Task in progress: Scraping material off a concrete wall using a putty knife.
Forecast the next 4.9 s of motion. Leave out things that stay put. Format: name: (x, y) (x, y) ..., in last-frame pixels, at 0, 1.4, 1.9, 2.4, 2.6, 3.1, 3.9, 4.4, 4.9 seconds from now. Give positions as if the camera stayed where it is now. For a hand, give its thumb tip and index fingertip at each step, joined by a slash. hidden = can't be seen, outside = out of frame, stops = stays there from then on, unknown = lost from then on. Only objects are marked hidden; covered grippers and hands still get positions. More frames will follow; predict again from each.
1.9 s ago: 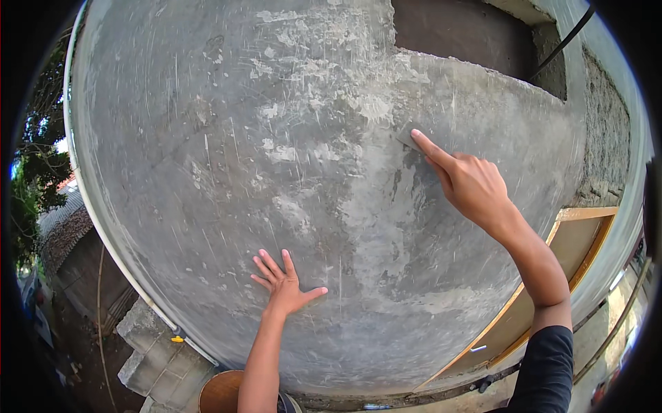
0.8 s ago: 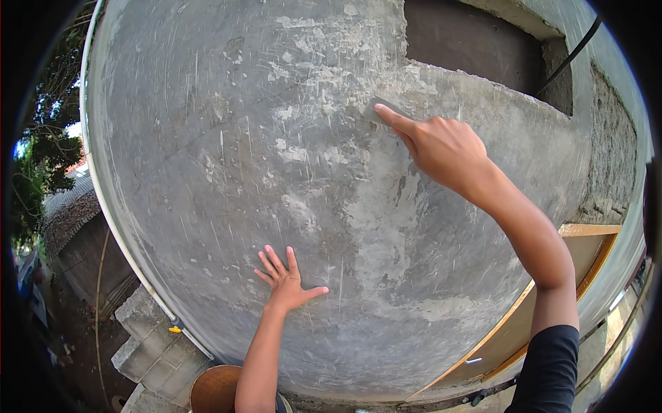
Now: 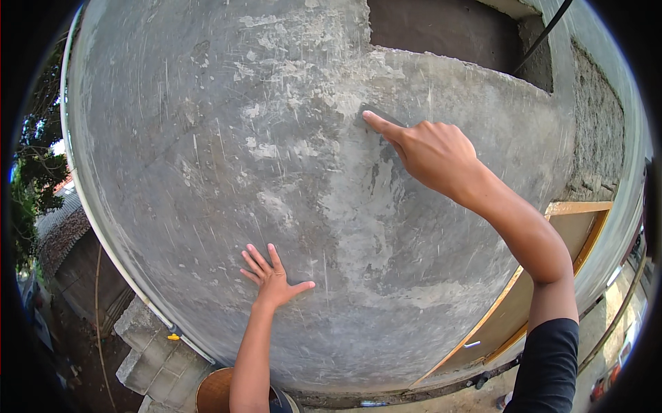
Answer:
metal putty knife: (376, 121) (360, 116) (385, 115) (382, 95) (345, 69) (356, 59) (345, 68) (328, 61) (345, 61)
left hand: (313, 288)/(266, 244) (326, 291)/(274, 252) (325, 291)/(275, 252) (327, 291)/(276, 251) (326, 291)/(275, 252) (328, 291)/(278, 253) (328, 290)/(278, 250) stops
right hand: (398, 141)/(374, 114) (380, 130)/(360, 109) (407, 131)/(385, 108) (411, 109)/(390, 84) (365, 83)/(353, 66) (375, 65)/(346, 48) (353, 76)/(342, 59) (351, 72)/(339, 58) (360, 67)/(346, 56)

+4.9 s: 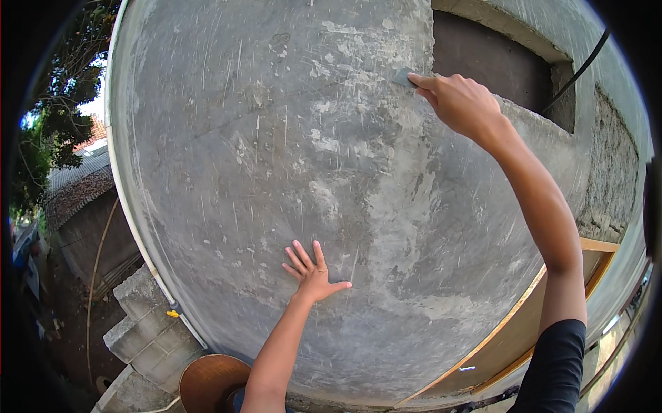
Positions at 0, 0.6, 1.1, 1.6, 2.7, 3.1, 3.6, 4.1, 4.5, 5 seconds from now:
metal putty knife: (413, 81) (404, 77) (417, 90) (398, 81) (406, 77) (420, 82) (408, 82) (405, 70) (413, 69) (416, 69)
right hand: (425, 89)/(413, 76) (420, 90)/(408, 75) (426, 99)/(411, 82) (426, 105)/(399, 78) (421, 92)/(404, 78) (428, 90)/(414, 77) (420, 93)/(411, 78) (413, 76)/(402, 66) (424, 77)/(413, 71) (426, 74)/(412, 67)

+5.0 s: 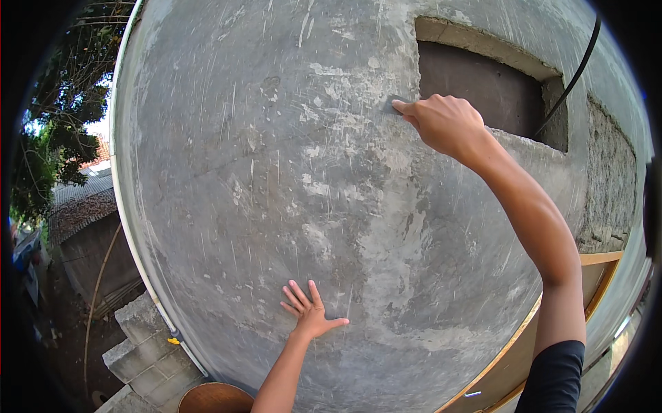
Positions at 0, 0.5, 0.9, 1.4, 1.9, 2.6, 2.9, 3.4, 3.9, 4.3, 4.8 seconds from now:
metal putty knife: (398, 107) (386, 107) (386, 104) (366, 95) (346, 83) (349, 84) (341, 76) (358, 104) (348, 106) (327, 94) (337, 152)
right hand: (407, 113)/(395, 106) (404, 118)/(390, 103) (399, 114)/(388, 100) (374, 101)/(361, 89) (357, 90)/(346, 81) (363, 91)/(349, 81) (357, 87)/(344, 82) (364, 107)/(352, 97) (361, 113)/(346, 98) (349, 105)/(325, 88) (353, 166)/(343, 141)

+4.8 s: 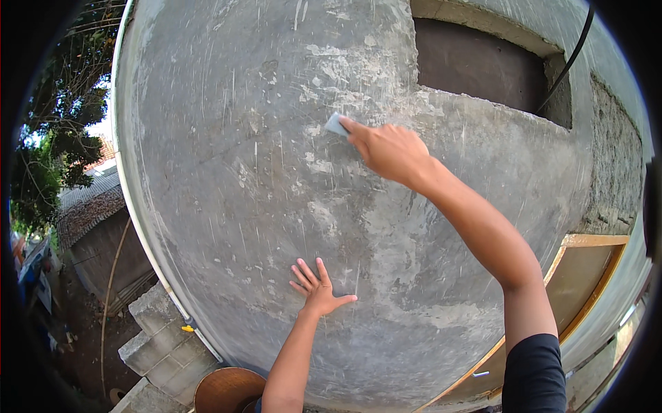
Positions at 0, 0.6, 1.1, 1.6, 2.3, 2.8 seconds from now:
metal putty knife: (342, 128) (438, 334) (353, 369) (322, 407) (325, 266) (316, 191)
left hand: (357, 300)/(316, 257) (350, 303)/(310, 261) (360, 367)/(365, 365) (324, 402)/(323, 403) (334, 276)/(302, 251) (318, 212)/(310, 186)
right hand: (359, 142)/(348, 117) (437, 347)/(442, 327) (367, 381)/(372, 345) (493, 124)/(496, 103) (475, 111)/(484, 93) (479, 111)/(485, 92)

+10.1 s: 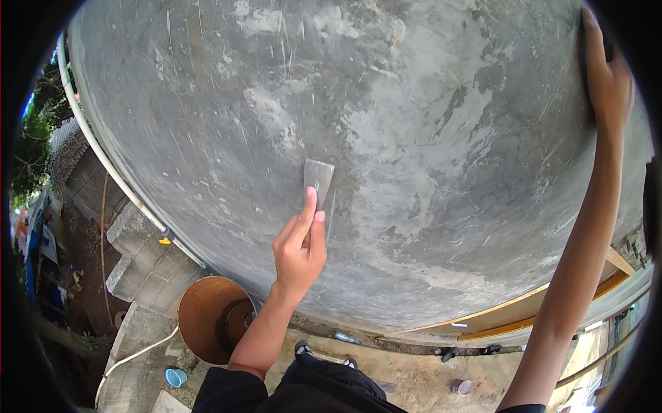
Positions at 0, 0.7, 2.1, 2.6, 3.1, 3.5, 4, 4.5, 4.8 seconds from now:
metal putty knife: (316, 190) outside outside outside outside hidden hidden hidden hidden
left hand: (317, 217)/(311, 189) (281, 8)/outside outside outside outside unknown

